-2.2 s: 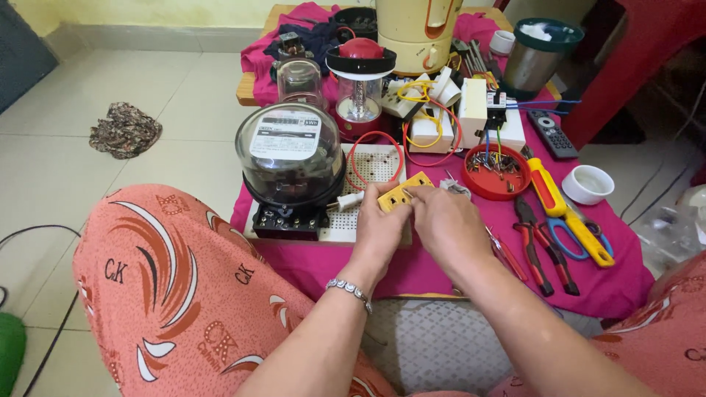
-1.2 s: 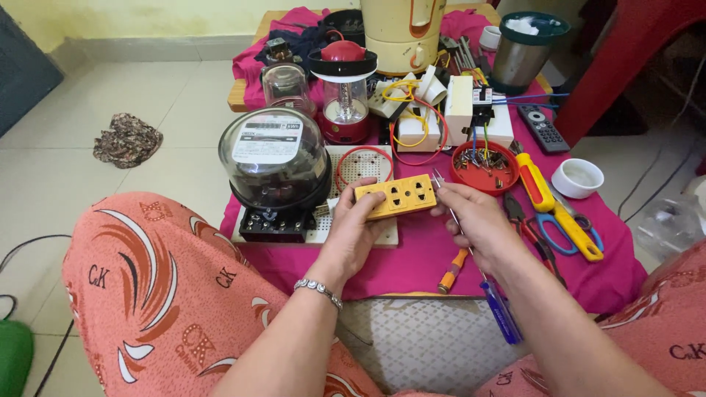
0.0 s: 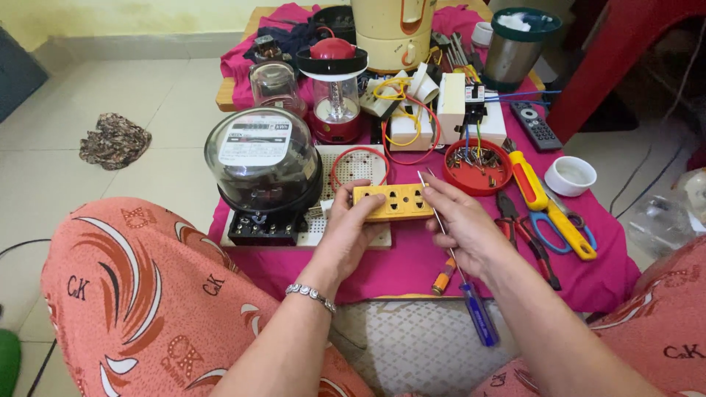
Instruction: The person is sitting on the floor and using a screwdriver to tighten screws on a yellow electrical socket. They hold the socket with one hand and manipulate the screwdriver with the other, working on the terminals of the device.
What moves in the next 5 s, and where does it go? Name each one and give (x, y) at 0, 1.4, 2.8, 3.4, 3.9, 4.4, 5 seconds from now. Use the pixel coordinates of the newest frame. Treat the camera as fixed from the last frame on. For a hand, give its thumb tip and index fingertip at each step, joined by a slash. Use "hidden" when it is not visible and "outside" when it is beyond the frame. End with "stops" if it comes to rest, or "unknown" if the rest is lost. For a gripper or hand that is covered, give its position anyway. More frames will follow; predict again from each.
yellow electrical socket: (393, 203) (372, 183) (370, 179) (375, 182) (370, 182) stops
blue-handled screwdriver: (455, 259) (448, 263) (458, 242) (463, 251) (470, 258) (470, 261) (468, 267)
left hand: (382, 196)/(366, 179) (379, 192)/(372, 188) (344, 175)/(368, 181) (351, 174)/(370, 183) (351, 172)/(366, 176) (354, 173)/(363, 178) (359, 168)/(348, 178)
right hand: (423, 188)/(425, 175) (426, 194)/(427, 185) (404, 218)/(394, 200) (398, 221)/(383, 204) (401, 227)/(385, 215) stops

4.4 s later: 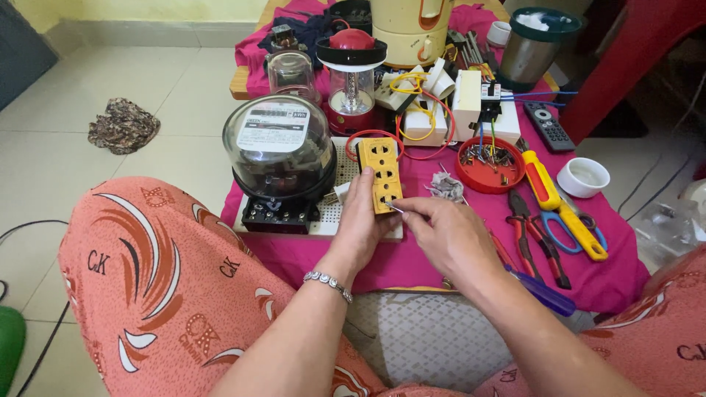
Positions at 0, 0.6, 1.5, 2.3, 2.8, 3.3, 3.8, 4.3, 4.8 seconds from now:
yellow electrical socket: (382, 175) (380, 177) (377, 176) (380, 176) (381, 175) (386, 177) (395, 182) stops
left hand: (367, 165)/(374, 172) (374, 160)/(360, 171) (371, 173)/(371, 165) (377, 171)/(375, 164) (378, 170)/(378, 164) (378, 169)/(382, 166) (372, 171)/(390, 176) stops
right hand: (413, 220)/(397, 210) (411, 221)/(394, 212) (418, 220)/(400, 209) (415, 222)/(399, 213) (413, 224)/(398, 214) (418, 221)/(404, 216) (417, 225)/(408, 229) (414, 224)/(406, 229) (409, 226)/(403, 232)

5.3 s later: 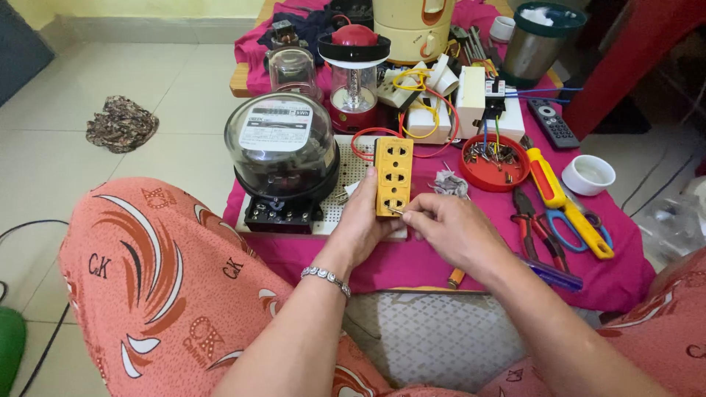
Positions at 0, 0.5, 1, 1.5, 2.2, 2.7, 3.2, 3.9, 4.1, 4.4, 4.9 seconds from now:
blue-handled screwdriver: (487, 247) (478, 250) (480, 249) (476, 253) (462, 259) (461, 261) (457, 261) (480, 259) stops
right hand: (414, 220)/(407, 227) (406, 220)/(401, 229) (408, 219)/(403, 229) (405, 221)/(400, 229) (398, 218)/(391, 224) (398, 217)/(396, 224) (393, 214)/(389, 221) (403, 218)/(402, 227) stops

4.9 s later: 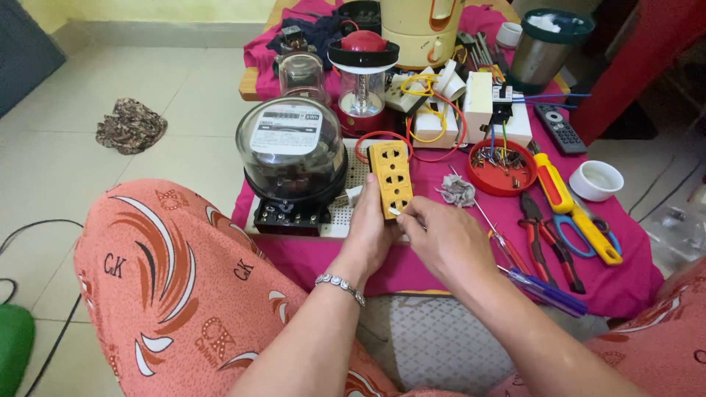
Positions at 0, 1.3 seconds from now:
left hand: (368, 173)/(382, 171) (380, 179)/(398, 175)
right hand: (407, 221)/(407, 231) (449, 213)/(436, 196)

